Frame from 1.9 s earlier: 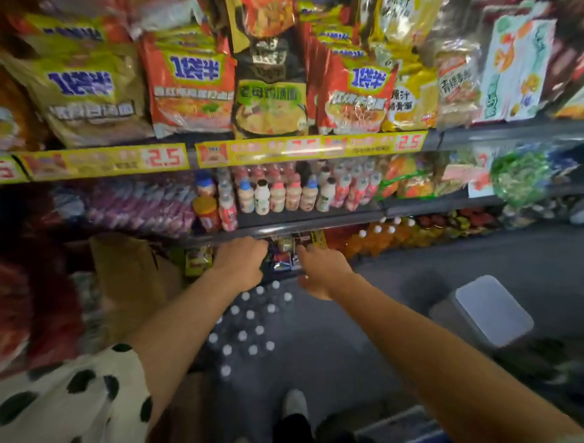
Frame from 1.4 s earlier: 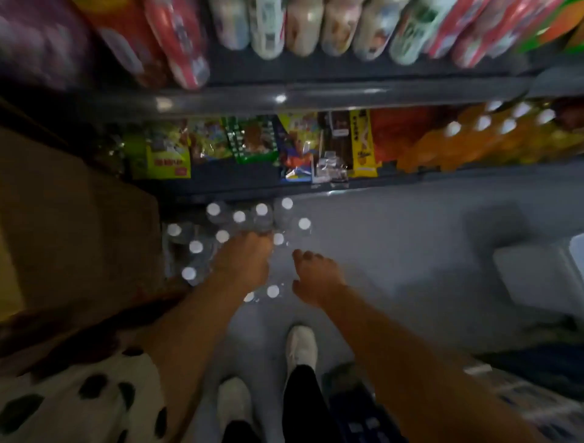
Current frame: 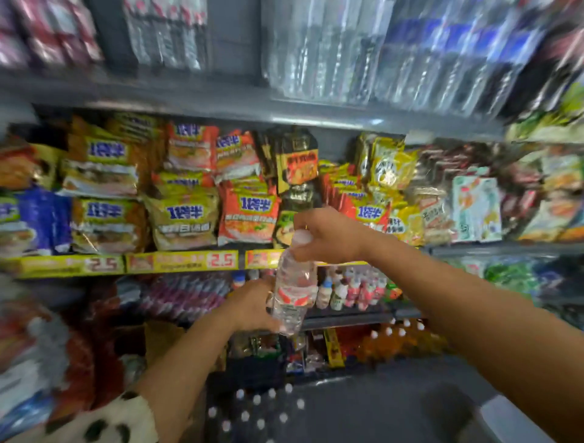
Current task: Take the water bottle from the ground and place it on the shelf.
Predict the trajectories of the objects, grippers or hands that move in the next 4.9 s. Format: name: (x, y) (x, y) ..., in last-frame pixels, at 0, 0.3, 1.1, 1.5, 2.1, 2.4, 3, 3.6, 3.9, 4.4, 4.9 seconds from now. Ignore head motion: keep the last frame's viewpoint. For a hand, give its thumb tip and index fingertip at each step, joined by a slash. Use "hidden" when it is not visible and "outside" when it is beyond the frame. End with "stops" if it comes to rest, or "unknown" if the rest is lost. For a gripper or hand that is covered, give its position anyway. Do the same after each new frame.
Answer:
clear water bottle with red-and-white label: (295, 285) (283, 220) outside outside (210, 17) (217, 21) (221, 23) (222, 23) (222, 23) (222, 24) (222, 29)
left hand: (291, 330)/(291, 292) (287, 274)/(286, 236) (256, 62)/(235, 52) (219, 26)/(218, 12) (216, 55)/(218, 45) (219, 53)/(219, 47) (221, 50)/(214, 42) (218, 50)/(210, 43) (197, 47)/(189, 39) (194, 50)/(188, 42) (198, 45)/(189, 30)
right hand: (292, 253)/(307, 243) (279, 163)/(300, 158) outside outside outside outside (216, 6)/outside (216, 7)/outside (224, 32)/(226, 23) (222, 35)/(222, 27) (228, 33)/(229, 20)

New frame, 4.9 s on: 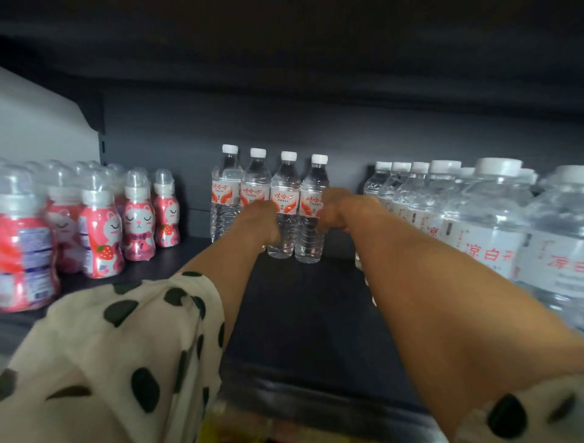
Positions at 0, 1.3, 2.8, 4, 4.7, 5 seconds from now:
clear water bottle with red-and-white label: hidden outside outside hidden outside (157, 222)
left hand: (278, 243)/(272, 225) outside outside unknown

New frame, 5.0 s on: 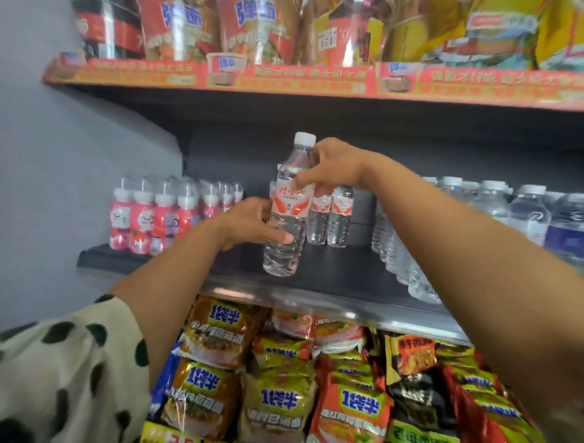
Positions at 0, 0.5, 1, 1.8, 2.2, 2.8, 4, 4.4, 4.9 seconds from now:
clear water bottle with red-and-white label: (291, 206) (275, 215) (275, 212) (275, 206) stops
left hand: (291, 242)/(292, 222) (275, 238)/(277, 227) (270, 244)/(273, 236) (268, 232)/(267, 225) (267, 230)/(266, 222) (266, 231)/(262, 224) outside outside outside
right hand: (296, 185)/(298, 180) (272, 200)/(278, 192) (278, 224)/(282, 220) (277, 216)/(279, 212) (276, 214)/(278, 208) (274, 215)/(278, 208) outside outside outside

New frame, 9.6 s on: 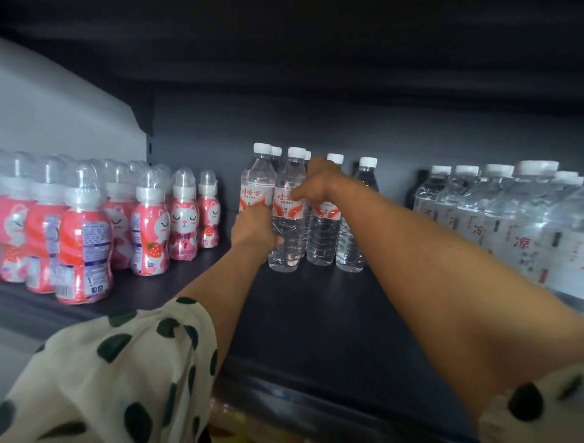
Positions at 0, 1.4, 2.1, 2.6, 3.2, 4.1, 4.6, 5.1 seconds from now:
left hand: (283, 240)/(265, 226) outside unknown
right hand: (289, 197)/(301, 185) outside unknown

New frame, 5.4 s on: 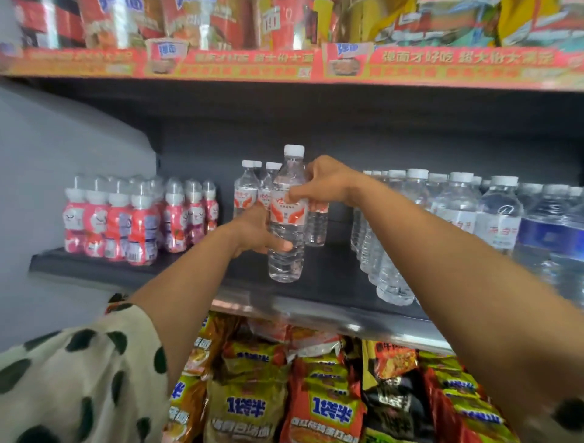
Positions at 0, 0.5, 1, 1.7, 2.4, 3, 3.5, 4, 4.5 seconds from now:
left hand: (290, 250)/(291, 230) (290, 241)/(287, 230) (282, 232)/(276, 229) (285, 229)/(278, 223) (284, 250)/(279, 234) (335, 429)/(327, 399) outside outside outside
right hand: (288, 197)/(301, 197) (289, 203)/(294, 198) (291, 201)/(297, 195) (289, 203)/(298, 194) (312, 246)/(310, 223) (369, 437)/(361, 378) outside outside outside

